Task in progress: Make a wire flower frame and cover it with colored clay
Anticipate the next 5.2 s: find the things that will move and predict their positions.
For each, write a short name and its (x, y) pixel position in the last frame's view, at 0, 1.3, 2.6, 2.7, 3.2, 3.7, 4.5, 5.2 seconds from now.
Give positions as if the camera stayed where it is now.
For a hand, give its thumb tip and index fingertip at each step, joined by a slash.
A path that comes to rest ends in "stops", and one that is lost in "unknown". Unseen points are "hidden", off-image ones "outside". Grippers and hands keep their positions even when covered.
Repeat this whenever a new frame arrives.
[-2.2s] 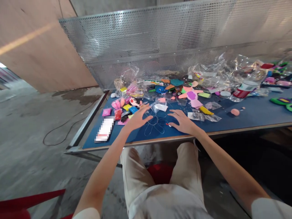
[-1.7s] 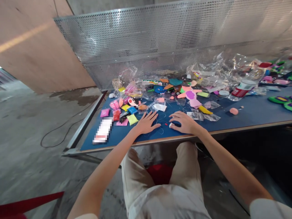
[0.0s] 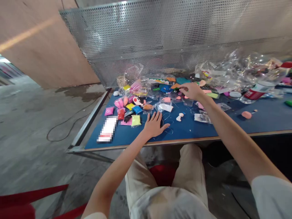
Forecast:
white clay lump: (166, 108) (166, 108) (170, 99) (169, 95) (160, 101) (161, 103) (160, 103) hidden
small clear bag with white label: (166, 108) (166, 108) (170, 98) (168, 95) (160, 101) (161, 103) (160, 104) hidden
left hand: (170, 124)/(163, 113) (157, 125)/(152, 111) (161, 116)/(160, 115) (160, 105)/(160, 105) (160, 100)/(160, 98) (163, 106)/(162, 101) (162, 107)/(162, 103) (147, 91)/(148, 92)
right hand: (180, 89)/(177, 89) (163, 118)/(160, 115) (171, 104)/(171, 100) (171, 101)/(171, 97) (163, 104)/(162, 99) (164, 105)/(166, 106) (165, 104)/(162, 103) (171, 98)/(169, 99)

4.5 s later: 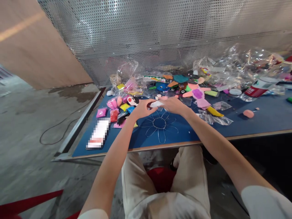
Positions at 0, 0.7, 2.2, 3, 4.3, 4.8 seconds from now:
white clay lump: (156, 104) hidden hidden (168, 104) (157, 97) (158, 97)
small clear bag with white label: (156, 105) hidden hidden (168, 104) (157, 98) (158, 97)
left hand: (158, 108)/(158, 104) (140, 91)/(143, 92) (152, 97)/(157, 104) (146, 93)/(148, 99) (160, 101)/(157, 104) (157, 102)/(154, 107)
right hand: (162, 105)/(158, 104) (167, 98)/(166, 99) (162, 96)/(159, 101) (168, 109)/(171, 103) (159, 106)/(161, 112) (157, 102)/(162, 104)

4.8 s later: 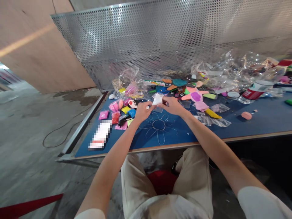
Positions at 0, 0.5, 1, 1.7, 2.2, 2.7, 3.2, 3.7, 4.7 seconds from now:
white clay lump: (157, 99) (157, 104) (157, 108) (156, 108) (155, 106) (166, 93) (167, 92) (153, 103) (154, 106)
small clear bag with white label: (157, 100) (157, 105) (157, 111) (159, 112) (153, 114) (152, 111) (149, 108) hidden hidden
left hand: (156, 104)/(154, 109) (157, 109)/(153, 116) (160, 112)/(152, 116) (160, 112)/(150, 113) (157, 109)/(153, 101) (156, 109)/(151, 100) (148, 100)/(142, 94) (150, 96)/(157, 102) (158, 109)/(160, 106)
right hand: (156, 105)/(161, 106) (158, 108)/(162, 111) (158, 111)/(161, 114) (156, 109)/(165, 110) (155, 111)/(152, 98) (167, 93)/(165, 91) (165, 93)/(162, 89) (157, 102)/(149, 96) (155, 106)/(147, 100)

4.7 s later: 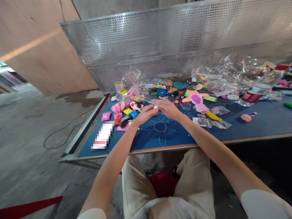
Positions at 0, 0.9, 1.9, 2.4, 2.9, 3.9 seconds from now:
white clay lump: (156, 108) (158, 112) hidden hidden hidden (166, 95)
left hand: (160, 110)/(161, 108) (159, 108)/(159, 115) unknown
right hand: (157, 107)/(149, 102) (155, 119)/(153, 109) (141, 129)/(128, 103) (145, 123)/(135, 98) (145, 137)/(136, 110) (162, 94)/(162, 92)

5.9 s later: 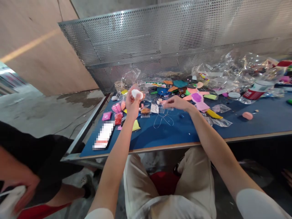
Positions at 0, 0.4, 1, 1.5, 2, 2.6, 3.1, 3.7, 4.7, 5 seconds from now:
wire flower frame: hidden (155, 98) (158, 98) (157, 100) (152, 98) (151, 99) (150, 84) (153, 97) stops
white clay lump: (137, 94) (148, 99) (153, 101) (153, 101) (152, 99) (153, 101) (142, 92) (152, 97) (153, 99) (153, 99)
left hand: (139, 93)/(136, 89) (153, 101)/(150, 98) (156, 100)/(155, 100) (156, 101)/(151, 99) (152, 105)/(148, 97) (153, 102)/(150, 104) (142, 92)/(142, 95) (153, 101)/(151, 99) (157, 105)/(153, 104) (157, 104)/(153, 105)

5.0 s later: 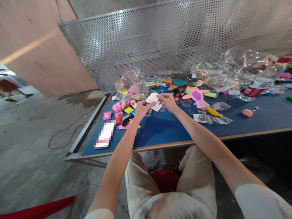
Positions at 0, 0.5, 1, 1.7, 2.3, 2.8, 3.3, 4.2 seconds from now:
left hand: (157, 102)/(153, 104) (146, 95)/(140, 91) (152, 101)/(146, 95) (153, 100)/(149, 97) (153, 99)/(150, 98) (152, 97)/(151, 98) (155, 106)/(154, 103) (155, 103)/(153, 104)
right hand: (157, 95)/(157, 100) (157, 94)/(158, 96) (152, 99)/(155, 101) (152, 101)/(153, 101) (151, 104)/(155, 103) (152, 103)/(154, 106) (156, 107)/(157, 106) (158, 100)/(159, 102)

